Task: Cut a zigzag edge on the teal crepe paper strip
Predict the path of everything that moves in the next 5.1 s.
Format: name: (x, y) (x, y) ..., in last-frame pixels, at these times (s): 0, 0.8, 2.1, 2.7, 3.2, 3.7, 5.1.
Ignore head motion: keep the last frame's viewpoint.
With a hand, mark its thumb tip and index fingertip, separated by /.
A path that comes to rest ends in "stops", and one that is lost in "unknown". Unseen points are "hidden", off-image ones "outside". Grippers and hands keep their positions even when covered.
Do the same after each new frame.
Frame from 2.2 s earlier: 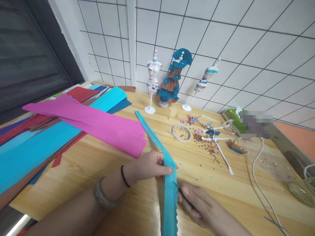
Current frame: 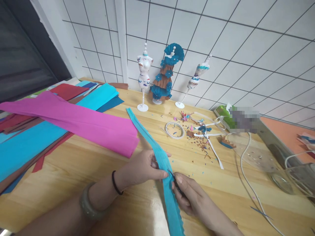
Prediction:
teal crepe paper strip: (163, 163) (166, 162) (160, 154) (158, 156) (163, 164) (163, 156) (162, 157)
black and yellow thread snips: (177, 182) (180, 176) hidden (188, 155) (174, 136) (187, 108) (176, 177)
left hand: (170, 177)/(171, 157) (173, 171)/(170, 155) (164, 157)/(164, 146) (164, 160)/(164, 151) (167, 184)/(168, 157) (166, 174)/(164, 169) (167, 169)/(168, 154)
right hand: (176, 175)/(176, 193) (180, 169)/(184, 190) unknown

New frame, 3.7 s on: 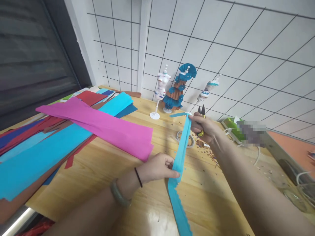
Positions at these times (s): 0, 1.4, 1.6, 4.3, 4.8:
black and yellow thread snips: (201, 120) (192, 181) stops
left hand: (184, 178)/(180, 174) (185, 174)/(183, 160) (186, 176)/(184, 163) unknown
right hand: (187, 117)/(196, 118) (192, 174)/(192, 192) (190, 177)/(194, 194) (191, 177)/(192, 195) (192, 175)/(192, 192)

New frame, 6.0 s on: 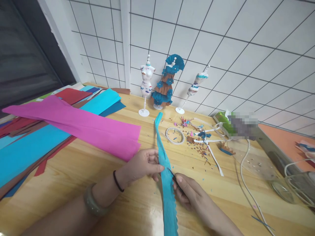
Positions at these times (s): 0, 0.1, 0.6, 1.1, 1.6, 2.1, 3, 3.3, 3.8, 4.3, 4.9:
black and yellow thread snips: (177, 181) (177, 181) (179, 177) (179, 176) (179, 175) (184, 171) (176, 179) (175, 181) stops
left hand: (168, 170)/(167, 164) (168, 169)/(168, 163) (169, 172)/(168, 163) (169, 172)/(169, 164) (170, 172)/(168, 161) (170, 170)/(168, 161) (171, 169)/(169, 168) (171, 174)/(168, 168) (171, 178)/(169, 169) (170, 177)/(169, 167) (170, 173)/(169, 166)
right hand: (176, 175)/(175, 193) (176, 174)/(176, 192) (179, 172)/(181, 190) (180, 170)/(179, 188) (180, 169)/(181, 188) (186, 166)/(175, 174) (177, 172)/(170, 187) (174, 175)/(168, 191) (174, 177)/(170, 194) (173, 177)/(170, 194) (174, 175)/(172, 193)

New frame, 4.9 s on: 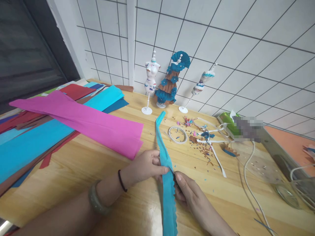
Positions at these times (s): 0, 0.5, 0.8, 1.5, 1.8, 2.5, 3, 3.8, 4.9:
teal crepe paper strip: (166, 165) (168, 166) (171, 167) (173, 168) (172, 167) (165, 166) stops
black and yellow thread snips: (177, 180) (179, 178) (179, 175) (180, 174) (181, 173) (181, 179) (181, 178) (181, 175) (177, 184)
left hand: (173, 171)/(171, 165) (174, 170)/(173, 163) (175, 170)/(174, 166) (177, 168)/(176, 168) (175, 167)/(174, 167) (172, 161)/(169, 165) (173, 166)/(171, 169) (173, 165)/(170, 165) (174, 175)/(171, 168)
right hand: (176, 174)/(174, 191) (178, 171)/(174, 187) (179, 169)/(178, 185) (181, 168)/(182, 185) (183, 168)/(183, 185) (167, 183)/(170, 186) (167, 180)/(172, 185) (180, 169)/(172, 177) (176, 174)/(175, 193)

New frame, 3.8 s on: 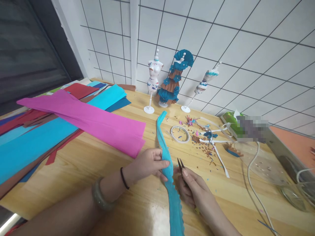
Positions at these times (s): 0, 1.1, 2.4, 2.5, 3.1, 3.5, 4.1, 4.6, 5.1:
black and yellow thread snips: (183, 174) (179, 182) (178, 185) (178, 185) (177, 186) (177, 186) (177, 185) (178, 183) (179, 180)
left hand: (176, 163)/(172, 164) (177, 174)/(173, 167) (174, 180)/(174, 170) (174, 180)/(173, 170) (173, 184)/(172, 172) (171, 181)/(169, 172) (172, 177)/(171, 172) (174, 167)/(171, 168) (174, 168)/(173, 166)
right hand: (182, 168)/(174, 175) (179, 173)/(177, 191) (178, 176)/(175, 194) (178, 177)/(175, 195) (176, 179)/(177, 197) (176, 180)/(179, 199) (177, 179)/(180, 199) (178, 176)/(180, 195) (179, 173)/(180, 192)

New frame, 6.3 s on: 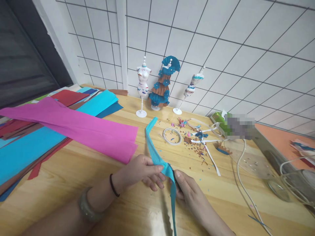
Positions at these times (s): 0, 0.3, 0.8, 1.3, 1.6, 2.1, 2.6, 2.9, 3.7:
left hand: (167, 167)/(166, 177) (166, 167)/(165, 171) (167, 170)/(167, 172) (166, 170)/(167, 172) (167, 171)/(167, 173) (168, 172)/(167, 175) (169, 174)/(168, 178) (169, 174)/(169, 178) (167, 173)/(168, 179)
right hand: (174, 170)/(176, 189) (174, 172)/(177, 192) (172, 174)/(177, 194) (171, 174)/(175, 195) (172, 173)/(175, 194) (174, 172)/(176, 192) (176, 172)/(178, 189) stops

